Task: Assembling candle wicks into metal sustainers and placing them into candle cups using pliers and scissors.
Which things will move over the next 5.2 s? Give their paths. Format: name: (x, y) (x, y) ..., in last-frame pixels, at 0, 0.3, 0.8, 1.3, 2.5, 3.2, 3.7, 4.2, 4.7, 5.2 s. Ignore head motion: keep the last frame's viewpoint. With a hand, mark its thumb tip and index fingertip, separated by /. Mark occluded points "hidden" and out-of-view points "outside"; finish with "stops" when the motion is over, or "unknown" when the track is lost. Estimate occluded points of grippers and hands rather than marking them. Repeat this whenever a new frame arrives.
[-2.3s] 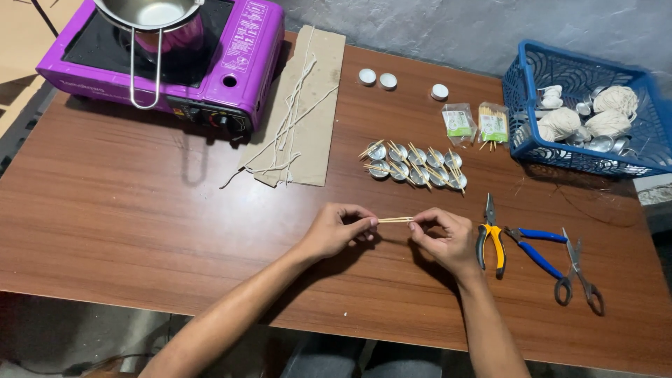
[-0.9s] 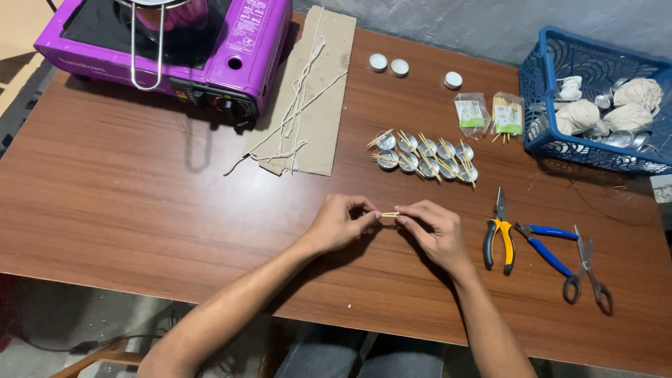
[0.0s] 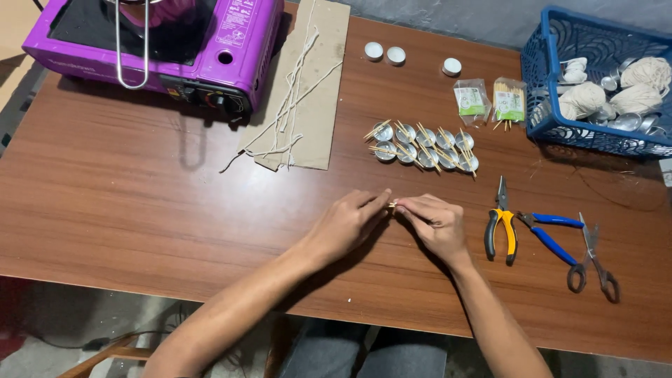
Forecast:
pair of wooden toothpicks: (392, 205) (387, 209) (385, 209) (389, 212) (388, 211) (385, 210) (385, 201) (394, 202) (428, 205) (425, 211)
thin copper wire strand: hidden hidden hidden hidden hidden (535, 172) (550, 151) (519, 186) (454, 217) (428, 223)
left hand: (384, 212)/(393, 196) (376, 219)/(380, 214) (377, 219)/(379, 221) (378, 219)/(379, 222) (374, 222)/(378, 215) (377, 218)/(381, 219) (380, 209)/(385, 208) (386, 210)/(389, 212) (419, 212)/(419, 216) (416, 219)/(423, 216)
right hand: (397, 208)/(393, 204) (393, 210)/(389, 207) (391, 210)/(386, 206) (393, 212)/(389, 210) (391, 212)/(387, 207) (391, 212)/(389, 211) (559, 146)/(561, 138) (528, 165)/(528, 164) (457, 213)/(455, 208) (434, 224)/(436, 213)

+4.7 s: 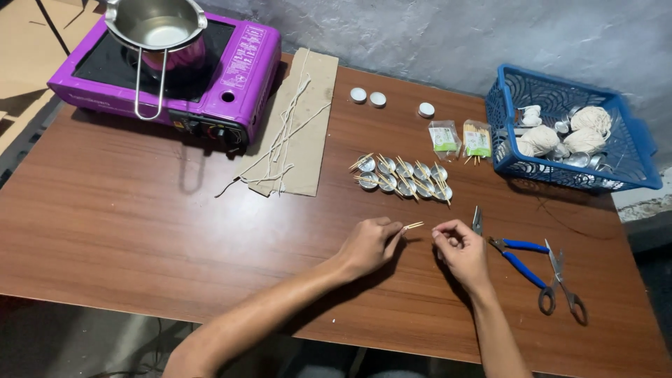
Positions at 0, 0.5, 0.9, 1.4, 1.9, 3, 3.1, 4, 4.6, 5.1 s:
pair of wooden toothpicks: (410, 227) (407, 233) (407, 235) (406, 238) (405, 240) stops
thin copper wire strand: (434, 239) (410, 243) stops
left hand: (401, 233)/(401, 237) (399, 240)/(405, 237) (398, 242)/(406, 238) (398, 246)/(404, 244) (398, 248)/(402, 249) (397, 241)/(401, 251) (397, 242)/(402, 250) (397, 244)/(405, 243) stops
right hand: (437, 236)/(435, 232) (416, 246)/(418, 235) (413, 245)/(411, 233) (414, 240)/(407, 232) (411, 244)/(409, 238) stops

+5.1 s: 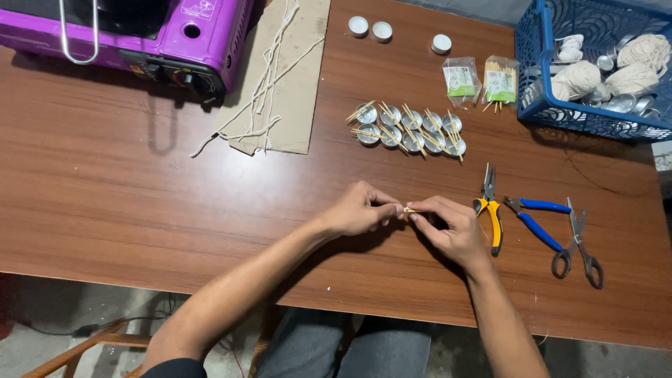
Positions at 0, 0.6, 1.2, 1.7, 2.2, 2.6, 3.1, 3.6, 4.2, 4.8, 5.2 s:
pair of wooden toothpicks: (408, 210) (410, 227) (404, 228) (407, 204) (411, 230) (408, 217) (411, 217) (407, 219) (404, 192) (400, 176) (386, 158)
thin copper wire strand: (410, 214) (412, 225) (409, 228) (410, 214) (415, 219) (416, 223) (416, 226) (417, 225) hidden hidden hidden
left hand: (396, 211)/(407, 207) (395, 224)/(400, 233) (395, 225)/(398, 235) (397, 206)/(402, 212) (398, 228)/(403, 236) (397, 219)/(401, 224) (399, 219)/(406, 225) (394, 221)/(400, 225) (393, 196)/(399, 199) (386, 180)/(392, 189) (372, 164)/(379, 173)
right hand: (411, 213)/(406, 207) (415, 226)/(409, 222) (410, 228)/(412, 226) (412, 222)/(409, 219) (418, 217)/(413, 215) (416, 225)/(416, 223) (415, 230)/(417, 231) (420, 225)/(415, 225) (433, 225)/(429, 210) (577, 346)/(575, 348) outside

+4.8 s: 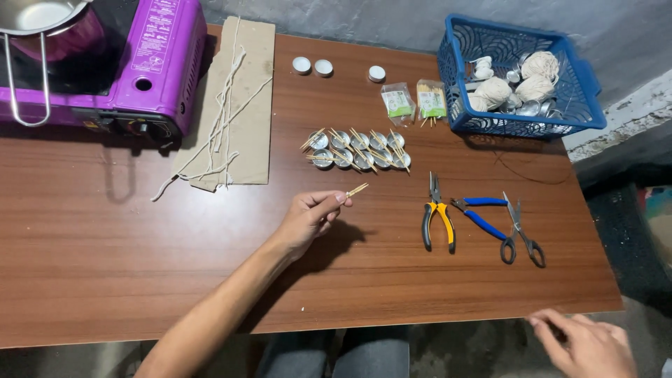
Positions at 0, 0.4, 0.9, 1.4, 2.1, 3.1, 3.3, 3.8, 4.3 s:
pair of wooden toothpicks: (355, 191) (341, 177) (345, 185) (344, 187) (345, 187) (355, 199) stops
blue-handled wire cutters: (476, 210) (476, 210) (476, 210) (476, 210) (476, 210) (521, 144) (439, 197) (395, 206) (390, 205)
thin copper wire strand: hidden hidden (399, 175) (383, 188) (376, 192) hidden hidden hidden hidden
left hand: (343, 196)/(350, 204) (329, 184)/(337, 191) (335, 191)/(343, 200) (336, 193)/(344, 201) (338, 192)/(346, 201) (347, 203)/(354, 209) (348, 205)/(354, 207) stops
right hand: (534, 321)/(535, 324) (623, 236)/(641, 260) (546, 167)/(545, 162) (540, 204)/(552, 145) (514, 226)/(503, 214) (537, 137)/(511, 129) (423, 206)/(430, 180) (393, 214)/(399, 200) (387, 210)/(393, 198)

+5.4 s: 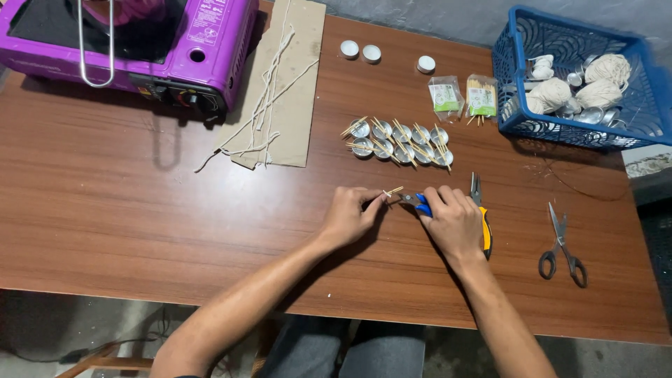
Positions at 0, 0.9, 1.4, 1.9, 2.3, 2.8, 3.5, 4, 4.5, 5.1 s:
pair of wooden toothpicks: (392, 191) (390, 191) (391, 195) (391, 202) (390, 204) (389, 206) (392, 204) (388, 204) (388, 206) (385, 199)
blue-handled wire cutters: (422, 204) (513, 184) (514, 184) (515, 192) stops
yellow and black needle-nose pliers: (478, 211) (478, 211) (478, 211) (478, 211) (478, 211) (478, 211) (478, 211) (478, 211) (474, 217) (487, 250)
left hand: (385, 201)/(392, 197) (382, 193)/(389, 203) (382, 196)/(390, 207) (386, 201)/(393, 203) (385, 202)/(394, 202) (383, 206)/(387, 217) (380, 206)/(386, 216) (380, 203)/(383, 217) (381, 204)/(384, 220) (376, 199)/(380, 210)
right hand: (421, 200)/(429, 201) (499, 184)/(519, 180) (505, 183)/(517, 175) (402, 201)/(396, 197) (395, 205)/(391, 201) (394, 207)/(394, 203) (406, 205)/(401, 198) (482, 238)/(488, 248) (463, 233)/(490, 214) (520, 260)/(498, 264)

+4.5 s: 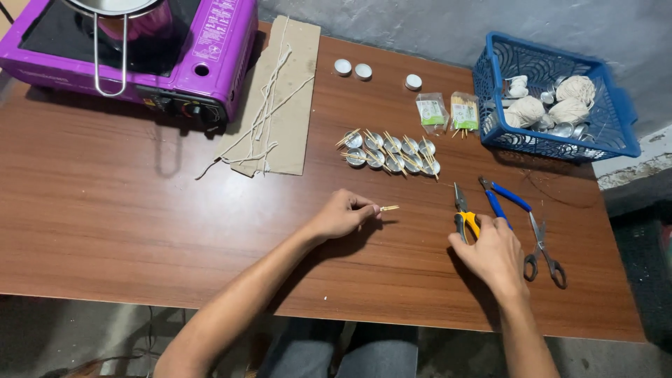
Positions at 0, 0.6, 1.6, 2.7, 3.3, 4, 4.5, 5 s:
yellow and black needle-nose pliers: (465, 217) (479, 245) (417, 224) stops
left hand: (378, 207)/(382, 222) (374, 202)/(378, 213) (364, 214)/(365, 225) (365, 217)/(368, 227) (366, 213)/(368, 223) stops
right hand: (455, 234)/(479, 217) (508, 257)/(488, 262) (411, 238)/(429, 242) stops

